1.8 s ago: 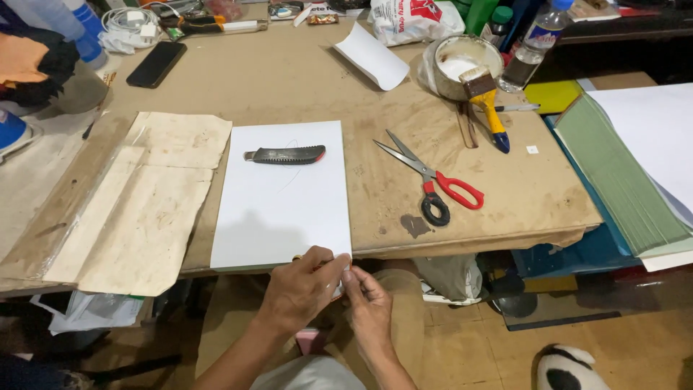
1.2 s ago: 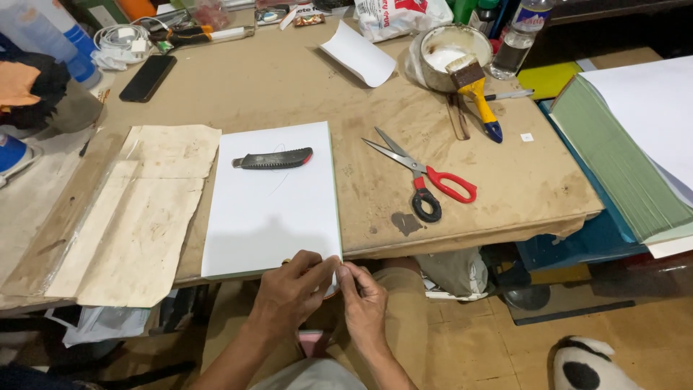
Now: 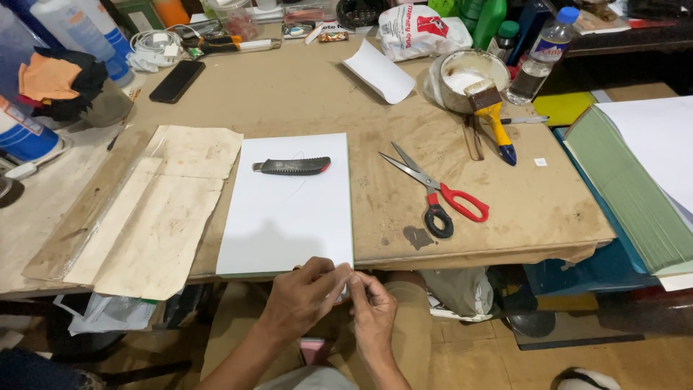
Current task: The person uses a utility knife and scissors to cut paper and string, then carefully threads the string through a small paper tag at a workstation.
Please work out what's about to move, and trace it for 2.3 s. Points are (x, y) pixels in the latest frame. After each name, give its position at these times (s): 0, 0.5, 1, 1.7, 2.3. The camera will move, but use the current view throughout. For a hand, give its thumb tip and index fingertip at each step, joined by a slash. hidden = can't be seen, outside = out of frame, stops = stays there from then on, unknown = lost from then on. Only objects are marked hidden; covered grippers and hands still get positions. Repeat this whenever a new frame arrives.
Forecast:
white and orange ribbon strip: (343, 290) (343, 289) (342, 290) (303, 327) (298, 333)
left hand: (345, 276)/(345, 270) (341, 271)/(345, 268) (337, 270)/(344, 274) (315, 313)/(315, 311) (310, 315)/(303, 320)
right hand: (354, 278)/(346, 274) (353, 279)/(344, 274) (352, 278)/(343, 276) (333, 311)/(332, 311) (322, 316)/(317, 315)

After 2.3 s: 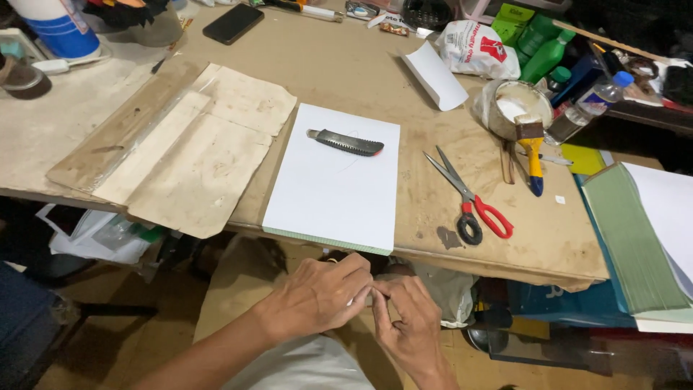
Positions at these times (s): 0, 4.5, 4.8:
red and black scissors: (467, 195) (439, 312) (451, 255)
white and orange ribbon strip: (352, 300) (397, 278) (373, 233)
left hand: (363, 286)/(357, 289) (415, 257)/(419, 257) (402, 210)/(401, 219)
right hand: (377, 290)/(373, 287) (450, 354)/(425, 340) (432, 283)/(433, 279)

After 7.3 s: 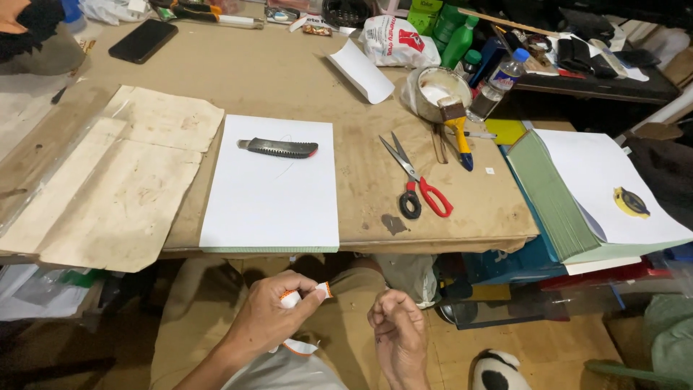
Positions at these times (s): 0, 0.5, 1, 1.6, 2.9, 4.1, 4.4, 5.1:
right hand: (386, 302)/(384, 311) (386, 308)/(378, 300) (384, 311)/(380, 312) (383, 308)/(379, 307) (390, 316)/(384, 318) (376, 309)/(373, 297) (368, 311)/(367, 312) (375, 312)/(370, 307)

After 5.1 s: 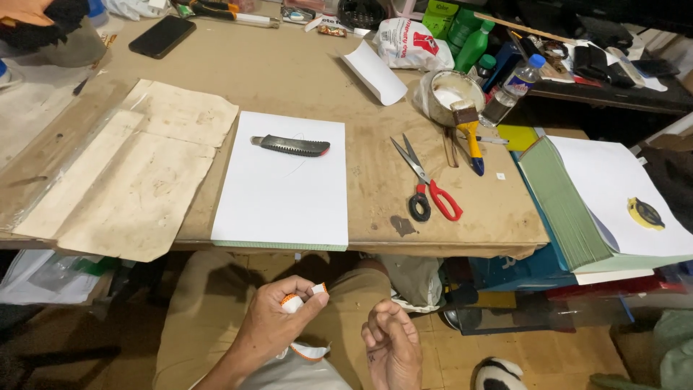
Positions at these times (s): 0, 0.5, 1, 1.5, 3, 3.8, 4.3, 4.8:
left hand: (324, 296)/(316, 306) (326, 295)/(323, 305) (325, 296)/(322, 305) (324, 294)/(323, 304) (324, 295)/(321, 304) (322, 292)/(322, 300) (319, 287)/(327, 299) (324, 293)/(330, 298)
right hand: (382, 314)/(377, 309) (354, 305)/(350, 296) (367, 305)/(364, 304) (368, 303)/(367, 303) (389, 299)/(384, 289) (362, 303)/(359, 283) unknown

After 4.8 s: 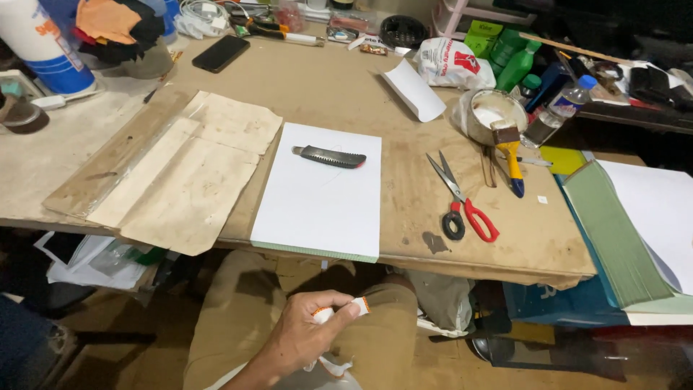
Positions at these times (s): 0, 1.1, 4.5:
red and black scissors: (458, 195) (453, 200) (413, 350)
white and orange ribbon strip: (324, 319) (323, 323) (366, 312)
left hand: (356, 307)/(361, 313) (356, 309)/(363, 318) (402, 302)/(405, 317)

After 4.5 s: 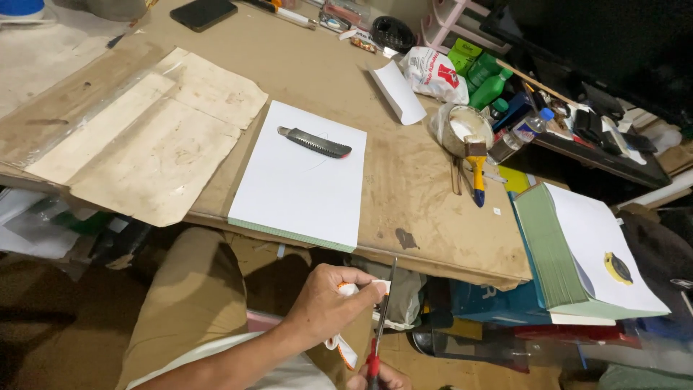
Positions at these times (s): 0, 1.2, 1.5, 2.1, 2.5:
red and black scissors: (378, 336) (424, 201) (424, 201) (424, 201) (436, 231)
white and orange ribbon strip: (348, 296) (318, 294) (320, 302) (317, 294) (312, 290)
left hand: (384, 288)/(384, 302) (350, 290)/(351, 290) (355, 300)/(358, 298) (355, 291)/(358, 287) (349, 283)/(338, 282)
right hand: (350, 375)/(356, 377) (376, 275)/(366, 269) (364, 293)/(354, 293) (414, 244)/(412, 226) (436, 261)/(445, 252)

